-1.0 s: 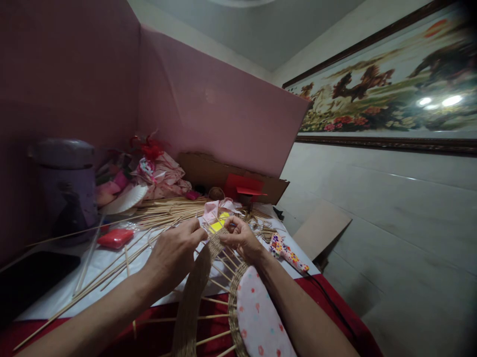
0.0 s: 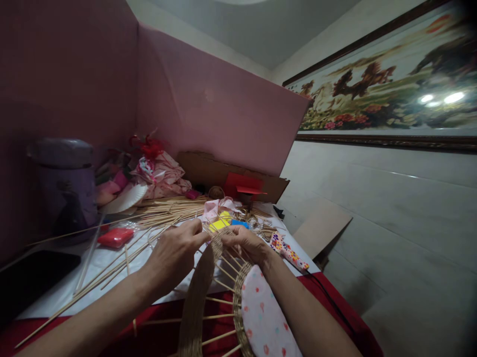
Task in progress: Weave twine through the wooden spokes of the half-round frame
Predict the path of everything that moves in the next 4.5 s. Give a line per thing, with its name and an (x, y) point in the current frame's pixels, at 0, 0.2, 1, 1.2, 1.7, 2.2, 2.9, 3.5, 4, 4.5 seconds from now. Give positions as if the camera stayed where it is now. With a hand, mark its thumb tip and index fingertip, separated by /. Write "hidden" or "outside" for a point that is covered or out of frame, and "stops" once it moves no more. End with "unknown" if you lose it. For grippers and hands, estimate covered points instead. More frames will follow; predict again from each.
strand of jute twine: (211, 233) (211, 234) (201, 226) (197, 222) (204, 239) (203, 235) (195, 231) (203, 244) (205, 249) (204, 252)
left hand: (191, 241)/(205, 244) (192, 240)/(208, 244) (190, 228)/(198, 228) (187, 225)/(192, 226) (205, 240)/(200, 248) (204, 236)/(200, 238) (197, 229)/(190, 238) (202, 245)/(202, 251) (205, 250)/(203, 257) (203, 252)/(204, 259)
right hand: (222, 240)/(219, 238) (221, 241)/(217, 238) (221, 236)/(228, 240) (219, 237)/(229, 241) (220, 237)/(229, 241) (220, 236)/(229, 240) (219, 238)/(226, 242) (220, 237)/(226, 240) (220, 235)/(216, 237) (221, 235)/(219, 236)

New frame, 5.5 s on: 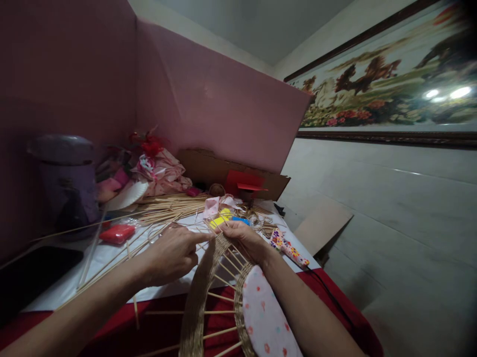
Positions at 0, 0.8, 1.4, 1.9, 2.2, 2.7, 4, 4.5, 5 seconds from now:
half-round woven frame with wooden spokes: (227, 304) (228, 305) (230, 302) (228, 300) (227, 300) (226, 301) (231, 298) (233, 293) (228, 286)
strand of jute twine: (201, 246) (207, 238) (190, 234) (191, 244) (197, 244) (201, 248) (202, 244) (190, 225) (200, 240)
left hand: (191, 252)/(217, 239) (201, 243)/(205, 244) (187, 234)/(199, 234) (190, 247)/(193, 249) (195, 245)/(197, 255) (198, 247)/(200, 257) (203, 242)/(190, 256) (193, 213)/(207, 248) (202, 242)/(202, 248)
right hand: (220, 229)/(217, 231) (224, 235)/(227, 229) (230, 229)/(231, 225) (229, 230)/(232, 224) (228, 230)/(230, 224) (227, 230)/(229, 225) (235, 222)/(236, 219) (241, 215)/(242, 215) (242, 214)/(244, 214)

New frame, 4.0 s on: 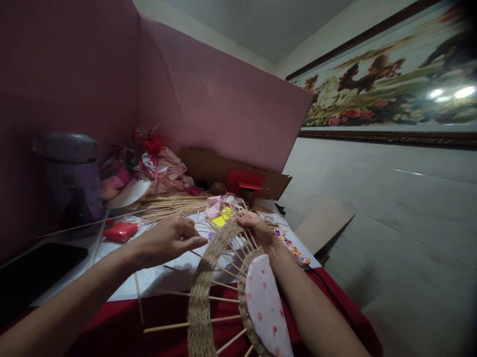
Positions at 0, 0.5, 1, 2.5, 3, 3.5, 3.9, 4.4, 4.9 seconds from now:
half-round woven frame with wooden spokes: (233, 295) (234, 290) (229, 283) (231, 276) (232, 276) (231, 274) (233, 275) (231, 270) (233, 269)
strand of jute twine: (204, 242) (193, 223) (203, 238) (199, 226) (189, 214) (184, 211) (183, 213) (191, 222) (186, 223)
left hand: (206, 240)/(193, 254) (196, 211)/(210, 246) (204, 240)/(205, 246) (201, 226)/(188, 241) (192, 203)/(202, 227) (186, 200)/(200, 222) (185, 205)/(195, 223) (196, 228)/(201, 228) (189, 226)/(200, 228)
right hand: (237, 220)/(238, 218) (242, 213)/(244, 214) (244, 213)/(246, 212) (252, 208)/(256, 207) (254, 207)/(258, 206) (253, 208)/(258, 206) (254, 208)/(258, 206) (256, 206)/(261, 205) (258, 206)/(262, 204)

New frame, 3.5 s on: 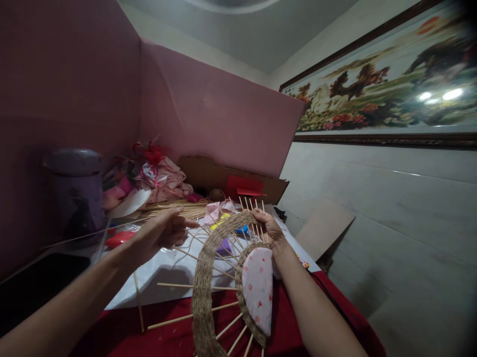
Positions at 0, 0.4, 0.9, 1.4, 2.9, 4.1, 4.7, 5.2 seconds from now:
half-round woven frame with wooden spokes: (231, 281) (232, 281) (231, 276) (233, 276) (232, 276) (231, 269) (232, 263) (230, 261)
strand of jute twine: (183, 218) (182, 221) (190, 229) (186, 230) (190, 230) (198, 234) (189, 218) (195, 231)
left hand: (185, 208)/(199, 229) (184, 212)/(194, 230) (195, 235)/(200, 235) (188, 233)/(199, 235) (193, 230)/(189, 235) (197, 236)/(199, 242) (192, 213)/(201, 235) (196, 231)/(196, 234)
right hand: (251, 213)/(255, 212) (251, 213)/(256, 211) (254, 212)/(258, 210) (255, 212)/(260, 209) (253, 213)/(258, 211) (258, 211)/(263, 209) (261, 211)/(265, 209) (263, 210)/(267, 209)

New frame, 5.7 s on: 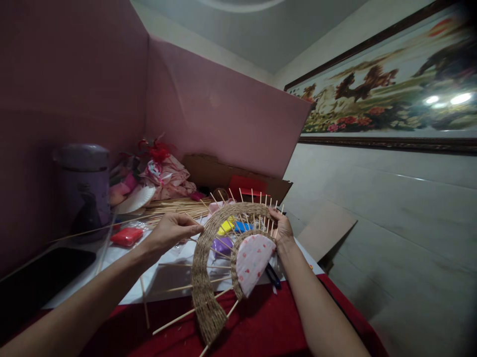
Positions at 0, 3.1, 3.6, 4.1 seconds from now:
half-round woven frame with wooden spokes: (232, 259) (334, 178) (322, 180) (308, 180)
strand of jute twine: (202, 229) (203, 264) (170, 259) (138, 262)
left hand: (205, 228)/(201, 233) (210, 219)/(210, 221) (174, 168)/(175, 172) (136, 120)/(132, 114)
right hand: (267, 210)/(272, 209) (360, 192)/(355, 189) (344, 194)/(341, 189) (330, 191)/(327, 188)

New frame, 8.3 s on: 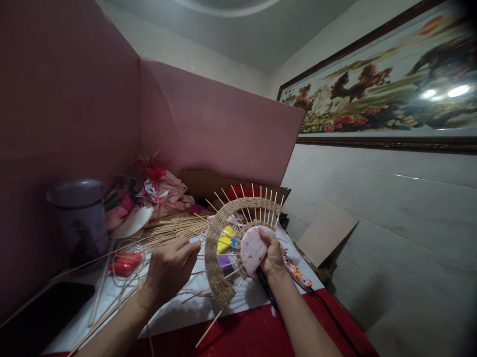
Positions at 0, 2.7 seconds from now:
half-round woven frame with wooden spokes: (240, 236) (249, 227)
left hand: (197, 249)/(200, 248) (204, 250)/(201, 263)

